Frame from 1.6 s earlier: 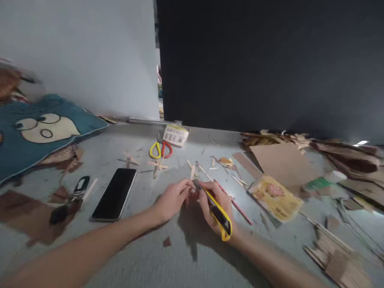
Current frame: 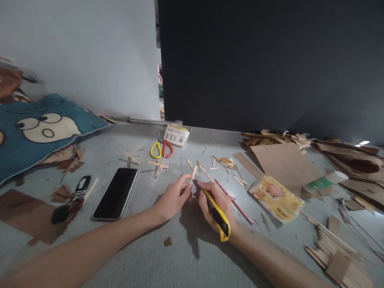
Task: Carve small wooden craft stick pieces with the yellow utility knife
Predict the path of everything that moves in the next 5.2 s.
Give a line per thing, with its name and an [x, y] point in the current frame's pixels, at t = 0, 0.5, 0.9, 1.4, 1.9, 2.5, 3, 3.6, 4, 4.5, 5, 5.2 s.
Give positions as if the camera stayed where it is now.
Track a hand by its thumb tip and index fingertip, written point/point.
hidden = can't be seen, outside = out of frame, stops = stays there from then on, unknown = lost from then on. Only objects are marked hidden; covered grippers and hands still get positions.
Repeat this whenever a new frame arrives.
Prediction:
yellow and black utility knife: [215, 209] [224, 201] [225, 192] [224, 205] [217, 209] [216, 209] [219, 211] [212, 212] [220, 213] [227, 202] stops
small wooden craft stick piece: [194, 174] [195, 176] [194, 174] [194, 174] [194, 175] [194, 176] [191, 173] [194, 173] [194, 176] [195, 186] stops
left hand: [194, 185]/[195, 183] [194, 185]/[197, 183] [193, 183]/[196, 181] [195, 182]/[195, 179] [194, 185]/[195, 180] [191, 187]/[195, 182] [192, 181]/[192, 176] [193, 184]/[194, 180] [194, 186]/[195, 182] [193, 193]/[186, 204] [188, 190]/[193, 185] [192, 193]/[196, 180]
right hand: [201, 193]/[196, 188] [205, 185]/[201, 185] [206, 181]/[200, 181] [206, 186]/[202, 183] [201, 191]/[198, 187] [200, 191]/[197, 188] [203, 190]/[201, 185] [200, 195]/[196, 188] [203, 193]/[200, 188] [209, 184]/[209, 184] [205, 187]/[207, 189] [208, 186]/[208, 191]

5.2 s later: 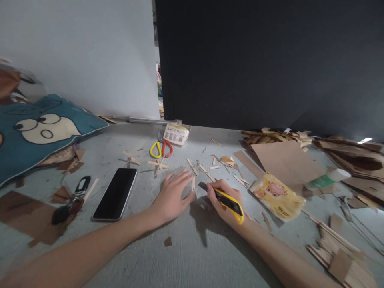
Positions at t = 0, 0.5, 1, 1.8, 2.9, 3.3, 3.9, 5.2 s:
yellow and black utility knife: [225, 201] [220, 204] [219, 205] [214, 213] [221, 192] [221, 189] [219, 205] [207, 216]
left hand: [192, 192]/[196, 179] [194, 198]/[197, 191] [198, 198]/[198, 184] [194, 199]/[196, 185] [197, 202]/[198, 185] [197, 202]/[198, 185] [195, 200]/[198, 185] [193, 201]/[197, 184]
right hand: [208, 186]/[208, 190] [204, 189]/[198, 190] [202, 192]/[197, 192] [201, 199]/[199, 203] [201, 184]/[203, 192] [205, 183]/[205, 186] [200, 192]/[199, 195] [196, 201]/[196, 203]

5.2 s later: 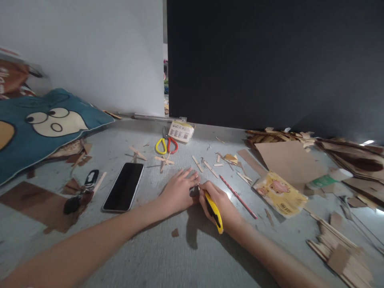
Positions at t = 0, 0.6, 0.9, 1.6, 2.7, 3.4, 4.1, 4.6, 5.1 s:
yellow and black utility knife: [212, 209] [215, 209] [215, 208] [228, 205] [222, 201] [224, 195] [226, 186] [227, 194] [225, 198]
right hand: [201, 195]/[202, 197] [203, 195]/[203, 198] [204, 194]/[203, 197] [213, 187]/[209, 190] [208, 186]/[205, 192] [207, 182]/[209, 193] [209, 179]/[210, 181] [209, 182]/[208, 186] [207, 184]/[206, 190]

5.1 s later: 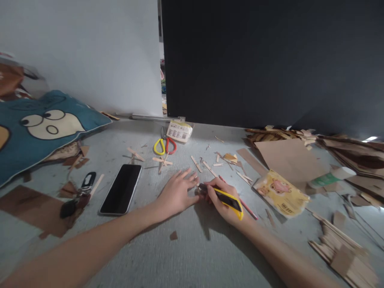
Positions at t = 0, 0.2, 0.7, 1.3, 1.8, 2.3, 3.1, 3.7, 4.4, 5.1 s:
yellow and black utility knife: [224, 199] [222, 202] [225, 184] [227, 191] [220, 203] [223, 190] [228, 196] [220, 202] [226, 185] [226, 197]
right hand: [206, 186]/[205, 191] [204, 188]/[205, 193] [208, 178]/[208, 183] [208, 181]/[209, 188] [203, 191]/[206, 196] [205, 181]/[208, 190] [209, 183]/[208, 188] [203, 190]/[206, 196] [208, 179]/[209, 184] [207, 186]/[206, 190]

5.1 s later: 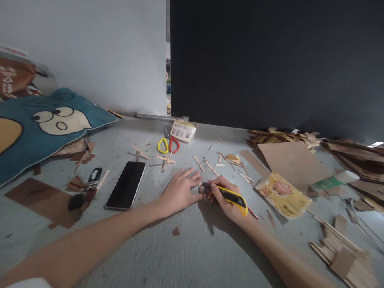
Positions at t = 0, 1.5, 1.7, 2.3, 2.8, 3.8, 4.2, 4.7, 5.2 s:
yellow and black utility knife: [228, 196] [215, 204] [213, 201] [208, 199] [205, 199] [204, 194] [206, 197] [216, 195] [211, 195]
small wooden craft stick piece: [200, 187] [199, 177] [199, 178] hidden hidden [200, 181] [197, 179] [200, 184] [202, 183]
left hand: [204, 196]/[204, 180] [200, 193]/[203, 174] [199, 192]/[203, 173] [201, 192]/[210, 174] [199, 193]/[211, 174] [201, 192]/[207, 172] [200, 191]/[203, 172] [200, 193]/[209, 176] [201, 192]/[215, 174]
right hand: [209, 184]/[208, 188] [209, 190]/[197, 182] [204, 189]/[197, 185] [205, 186]/[202, 187] [212, 184]/[204, 187] [211, 190]/[201, 186] [209, 190]/[201, 188] [210, 180]/[205, 183] [203, 187]/[204, 189]

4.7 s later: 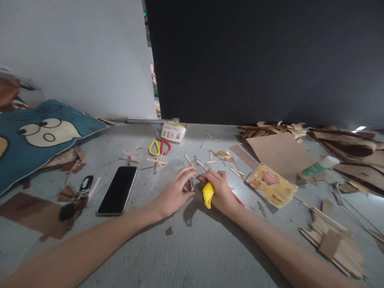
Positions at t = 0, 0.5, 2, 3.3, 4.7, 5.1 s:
yellow and black utility knife: [208, 193] [203, 193] [204, 197] [202, 195] [224, 202] [222, 202]
small wooden craft stick piece: [192, 183] [194, 182] [194, 174] [194, 173] [185, 166] [189, 170]
left hand: [193, 192]/[199, 175] [193, 191]/[204, 172] [196, 189]/[200, 183] [199, 187]/[197, 179] [194, 176]/[189, 175] [196, 179]/[192, 175]
right hand: [201, 179]/[197, 182] [195, 186]/[197, 188] [200, 184]/[195, 186] [195, 185]/[195, 186] [210, 183]/[204, 178] [205, 190]/[199, 180]

